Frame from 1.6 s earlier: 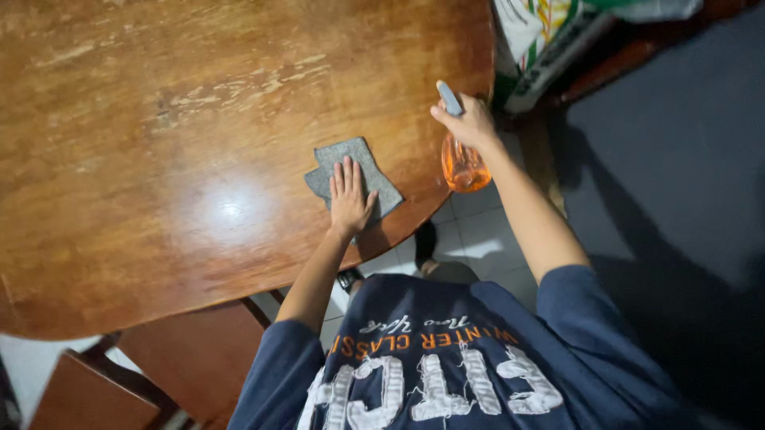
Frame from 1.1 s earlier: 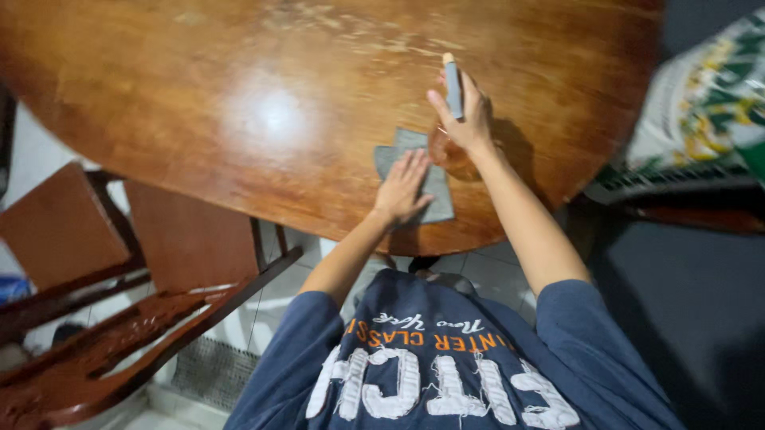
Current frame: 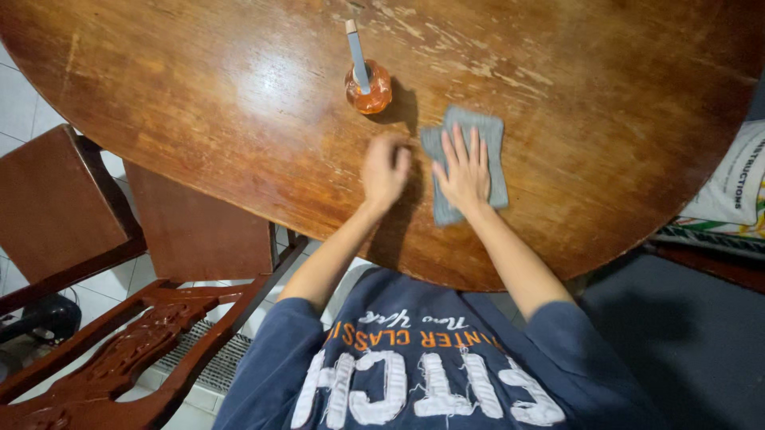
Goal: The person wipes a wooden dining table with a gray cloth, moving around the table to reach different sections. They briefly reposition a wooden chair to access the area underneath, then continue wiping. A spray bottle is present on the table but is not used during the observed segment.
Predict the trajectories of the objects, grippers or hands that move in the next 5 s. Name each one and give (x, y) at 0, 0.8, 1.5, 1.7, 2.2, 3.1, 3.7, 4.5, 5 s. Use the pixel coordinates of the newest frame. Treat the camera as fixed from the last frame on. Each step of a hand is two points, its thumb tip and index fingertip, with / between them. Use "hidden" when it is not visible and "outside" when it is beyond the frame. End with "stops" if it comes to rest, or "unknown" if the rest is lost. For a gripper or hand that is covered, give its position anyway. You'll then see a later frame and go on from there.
gray cloth: (466, 165) (413, 118) (420, 167) (439, 109) (440, 126) (400, 156) (369, 208) (339, 199) (334, 209)
left hand: (405, 153)/(396, 135) (359, 142)/(328, 110) (369, 175)/(331, 120) (376, 172)/(335, 135) (374, 172)/(344, 149) (432, 166)/(402, 140) (392, 219)/(362, 195) (375, 196)/(338, 188) (362, 197)/(323, 200)
right hand: (434, 167)/(446, 133) (383, 130)/(385, 93) (399, 184)/(388, 150) (410, 123)/(412, 83) (417, 143)/(408, 107) (465, 139)/(461, 124) (455, 190)/(454, 175) (446, 192)/(437, 174) (445, 189)/(430, 171)

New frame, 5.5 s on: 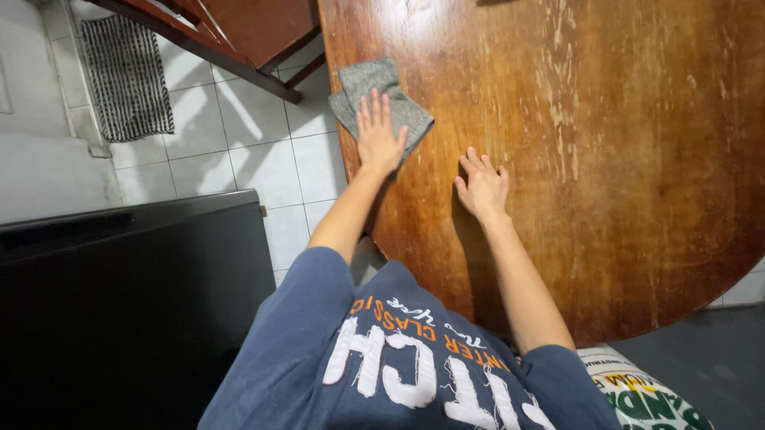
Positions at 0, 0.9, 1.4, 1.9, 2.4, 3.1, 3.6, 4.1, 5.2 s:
gray cloth: (378, 112) (360, 67) (360, 45) (403, 55) (422, 73) (449, 124) (437, 158) (406, 194) (417, 205)
left hand: (407, 130)/(383, 96) (384, 101)/(365, 53) (381, 84)/(374, 35) (409, 102)/(418, 51) (427, 119)/(438, 73) (439, 163)/(461, 123) (440, 201)/(453, 163) (422, 224)/(415, 187) (422, 238)/(423, 205)
right hand: (458, 180)/(464, 158) (479, 175)/(482, 164) (477, 182)/(481, 170) (478, 183)/(481, 172) (470, 195)/(474, 183) (468, 201)/(486, 186) (459, 202)/(472, 182) (450, 202)/(467, 181) (423, 211)/(428, 189)

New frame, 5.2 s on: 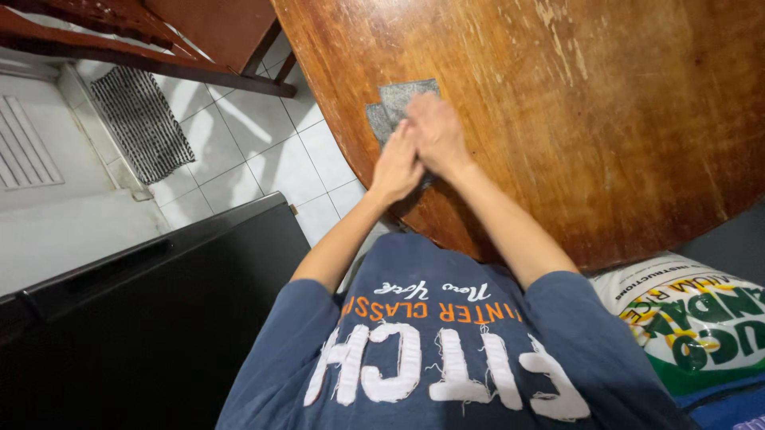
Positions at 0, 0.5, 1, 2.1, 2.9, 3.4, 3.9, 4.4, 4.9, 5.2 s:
gray cloth: (405, 125) (449, 149) (467, 142) (461, 153) (440, 153) (466, 154) (459, 140) (404, 119) (352, 141) (323, 95)
left hand: (420, 161)/(412, 124) (358, 148)/(327, 87) (360, 128)/(335, 63) (365, 130)/(341, 65) (370, 134)/(347, 69) (371, 132)/(348, 68) (370, 136)/(346, 70) (359, 120)/(342, 76) (306, 116)/(297, 99) (298, 116)/(291, 98)
right hand: (414, 129)/(412, 103) (426, 158)/(431, 125) (442, 145)/(464, 114) (435, 150)/(457, 120) (413, 160)/(435, 131) (436, 150)/(467, 126) (430, 134)/(455, 108) (377, 134)/(384, 97) (337, 158)/(328, 127) (310, 115)/(302, 81)

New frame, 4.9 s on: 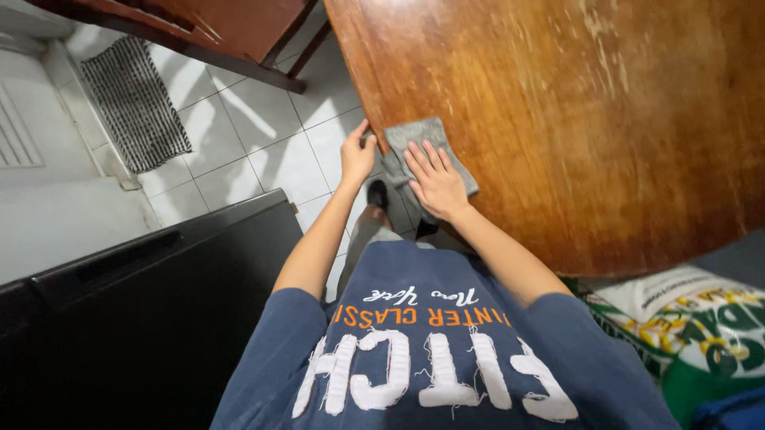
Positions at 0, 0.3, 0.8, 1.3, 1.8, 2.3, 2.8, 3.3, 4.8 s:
gray cloth: (429, 167) (402, 120) (399, 126) (405, 177) (371, 85) (389, 74) (377, 96) (393, 57) (440, 117)
left hand: (373, 136)/(365, 119) (367, 137)/(361, 118) (352, 124)/(344, 90) (344, 120)/(348, 80) (338, 114)/(337, 75) (353, 249)/(357, 229) (335, 100)/(333, 71) (346, 111)/(345, 60) (373, 129)/(354, 65)
right hand: (411, 183)/(407, 152) (386, 138)/(383, 105) (379, 145)/(380, 114) (387, 193)/(389, 164) (356, 98)/(364, 64) (375, 71)/(391, 39) (358, 104)/(374, 73) (370, 61)/(386, 26) (425, 134)/(433, 93)

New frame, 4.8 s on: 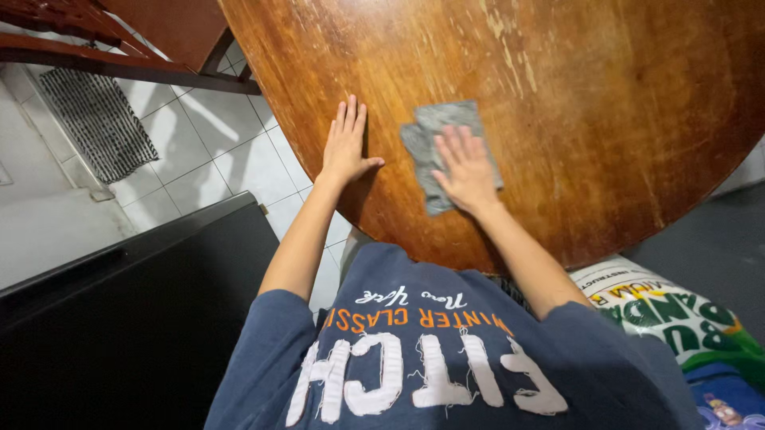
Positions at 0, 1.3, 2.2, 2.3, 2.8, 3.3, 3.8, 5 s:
gray cloth: (451, 154) (461, 119) (443, 160) (446, 163) (464, 172) (471, 185) (455, 202) (515, 229)
left hand: (383, 165)/(362, 104) (381, 151)/(362, 112) (382, 149)/(364, 109) (382, 147)/(364, 108) (390, 145)/(372, 106) (402, 156)/(404, 119) (412, 166)/(419, 128) (421, 177)/(432, 140)
right hand: (435, 170)/(443, 131) (438, 135)/(450, 97) (424, 178)/(432, 142) (425, 178)/(432, 142) (444, 187)/(458, 149) (454, 186)/(477, 160) (438, 205)/(465, 184) (501, 219)/(540, 213)

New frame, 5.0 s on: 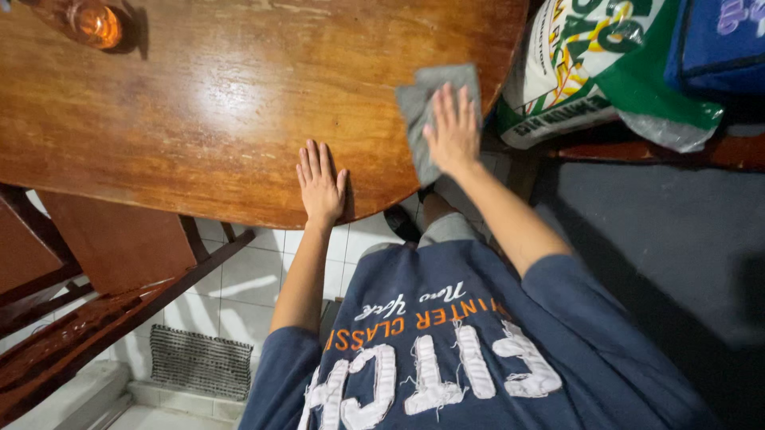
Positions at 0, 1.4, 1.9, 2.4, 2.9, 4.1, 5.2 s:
gray cloth: (440, 119) outside outside outside outside (446, 20) outside
left hand: (345, 170)/(321, 144) (373, 91)/(356, 60) (372, 92)/(357, 60) (375, 94)/(359, 61) (375, 95)/(359, 62) (370, 98)/(350, 62) (377, 39)/(370, 7)
right hand: (424, 126)/(439, 89) (445, 14)/outside outside outside outside (418, 30)/outside outside

